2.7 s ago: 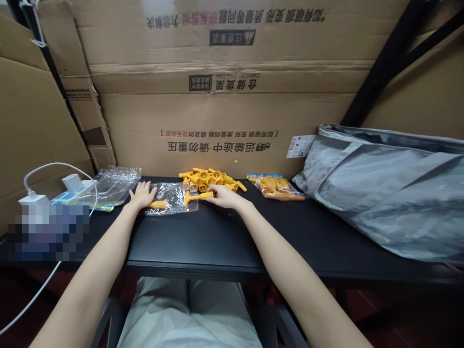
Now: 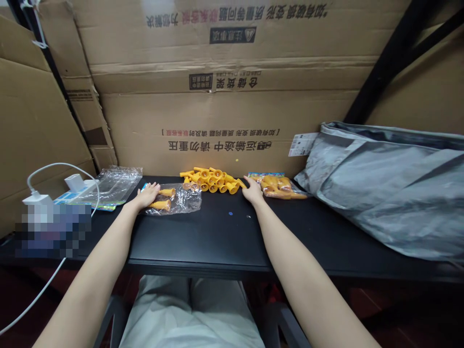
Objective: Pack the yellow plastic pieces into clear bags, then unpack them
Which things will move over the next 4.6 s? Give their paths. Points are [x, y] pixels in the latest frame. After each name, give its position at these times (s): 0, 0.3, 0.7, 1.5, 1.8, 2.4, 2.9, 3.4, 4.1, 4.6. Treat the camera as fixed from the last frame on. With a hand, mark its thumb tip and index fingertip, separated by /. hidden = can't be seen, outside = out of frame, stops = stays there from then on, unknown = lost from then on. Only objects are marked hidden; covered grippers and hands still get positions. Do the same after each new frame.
clear plastic bag with colorful header: [173, 198] [173, 198] [173, 198] [173, 198] [173, 198] [173, 198] [173, 199] [172, 199] [163, 200] [162, 199]
yellow plastic chicken foot: [239, 183] [238, 183] [236, 182] [235, 180] [237, 181] [214, 171] [198, 201] [205, 199] stops
left hand: [159, 186]/[160, 184] [159, 186]/[160, 184] [159, 186]/[160, 184] [159, 186]/[160, 185] [159, 186]/[160, 185] [159, 186]/[159, 184] [159, 185]/[160, 185] [159, 186]/[160, 185] [194, 204]/[198, 209] [191, 196]/[194, 194]
right hand: [245, 189]/[243, 178] [240, 187]/[239, 181] [240, 189]/[236, 178] [242, 185]/[240, 183] [244, 187]/[243, 186] [224, 179]/[222, 176] [212, 205]/[209, 203] [218, 202]/[218, 202] [216, 202]/[216, 202] [212, 204]/[210, 203]

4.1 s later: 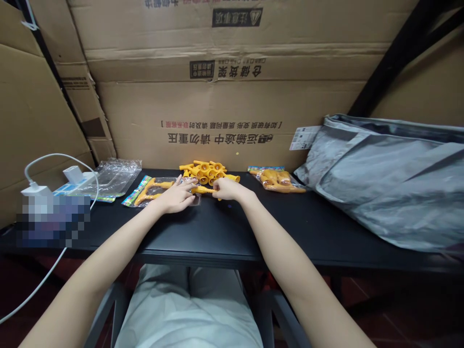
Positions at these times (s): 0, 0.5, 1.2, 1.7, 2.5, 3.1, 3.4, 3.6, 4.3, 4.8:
clear plastic bag with colorful header: [162, 192] [162, 192] [169, 195] [173, 197] [175, 198] stops
yellow plastic chicken foot: [204, 190] [201, 192] [194, 185] [193, 187] [193, 189] [188, 190] [178, 187] [175, 185] stops
left hand: [194, 197]/[197, 202] [191, 188]/[194, 187] unknown
right hand: [215, 195]/[215, 195] [211, 197]/[210, 196] [203, 191]/[202, 189] [202, 193]/[202, 189] [204, 194]/[204, 191] [199, 195]/[197, 194] [187, 197]/[184, 183] [185, 196]/[187, 183] [187, 196]/[184, 190] [174, 200]/[175, 197]

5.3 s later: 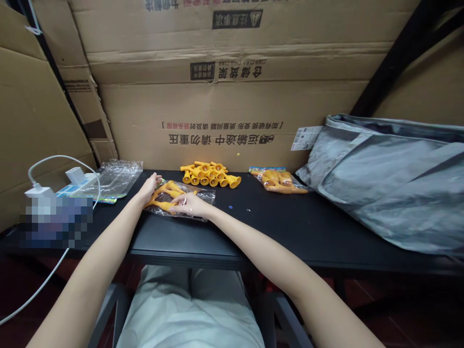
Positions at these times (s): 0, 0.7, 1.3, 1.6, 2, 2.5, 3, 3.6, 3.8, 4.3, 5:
clear plastic bag with colorful header: [178, 200] [175, 201] [172, 200] [171, 201] [168, 199] [164, 194] [164, 194] [164, 194] [164, 194] [166, 195] [168, 196]
yellow plastic chicken foot: [233, 181] [233, 181] [233, 181] [233, 181] [233, 181] [231, 178] [233, 178] [238, 162] [221, 169] [211, 193] [194, 199]
left hand: [155, 174]/[164, 177] [168, 179]/[170, 176] [172, 183]/[172, 175] [172, 183]/[171, 175] [168, 182]/[168, 175] [158, 178]/[155, 172] [158, 178]/[156, 173] [158, 178]/[156, 173] [158, 178]/[156, 173] [161, 178]/[160, 173] [165, 179]/[164, 174]
right hand: [167, 210]/[170, 211] [168, 206]/[166, 204] [190, 198]/[191, 202] [187, 201]/[187, 204] [189, 196]/[185, 197] [231, 178]/[232, 179] [229, 181]/[232, 179] [234, 162]/[237, 157] [216, 172]/[216, 165] [212, 198]/[212, 195] [199, 203]/[197, 203]

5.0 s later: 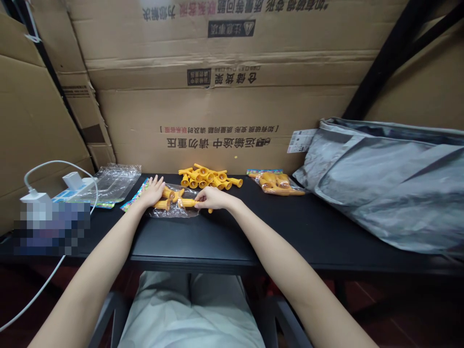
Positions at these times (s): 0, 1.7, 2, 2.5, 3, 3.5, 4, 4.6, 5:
yellow plastic chicken foot: [193, 203] [176, 204] [175, 203] [175, 204] hidden hidden hidden hidden hidden
right hand: [198, 207]/[195, 207] [187, 205]/[179, 197] [189, 211]/[183, 203] [183, 208]/[183, 205] [173, 214]/[171, 207] [167, 215]/[174, 213] [164, 216]/[165, 213] unknown

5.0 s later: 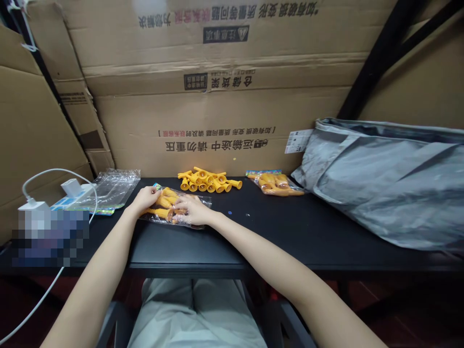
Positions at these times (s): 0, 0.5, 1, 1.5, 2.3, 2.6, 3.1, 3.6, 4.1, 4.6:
yellow plastic chicken foot: [234, 184] [225, 179] [233, 186] [248, 172] [214, 205] [214, 204] [197, 205] [186, 203] [185, 207] [183, 206]
right hand: [173, 219]/[170, 212] [227, 178]/[222, 179] [234, 187]/[235, 184] [244, 167]/[253, 159] [209, 206]/[206, 200] [221, 208]/[220, 206] [202, 207]/[199, 205] [188, 206]/[189, 204] [190, 205]/[183, 203] [189, 202]/[191, 201]

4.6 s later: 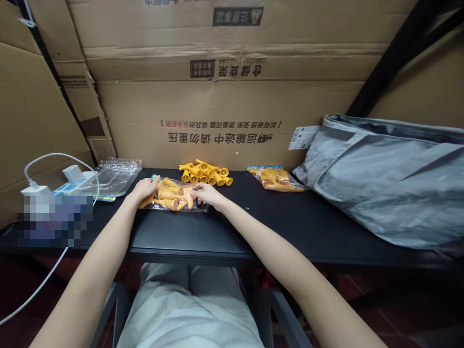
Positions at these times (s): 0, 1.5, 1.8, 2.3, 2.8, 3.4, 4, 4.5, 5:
clear plastic bag with colorful header: [173, 195] [181, 206] [191, 209] [191, 210] [194, 206] [195, 207] [192, 206] stops
left hand: [160, 177]/[155, 190] [173, 178]/[168, 189] [181, 182]/[178, 187] [194, 183]/[190, 184] [183, 182]/[181, 180] [178, 186]/[174, 183] [172, 188]/[176, 188] [175, 186]/[175, 189] [176, 183]/[178, 182]
right hand: [190, 193]/[192, 192] [207, 182]/[208, 186] [218, 180]/[227, 185] [218, 190]/[219, 189] [214, 183]/[215, 183] [215, 186]/[216, 184] [217, 189]/[214, 188] [215, 189]/[214, 192] [204, 191]/[213, 188]

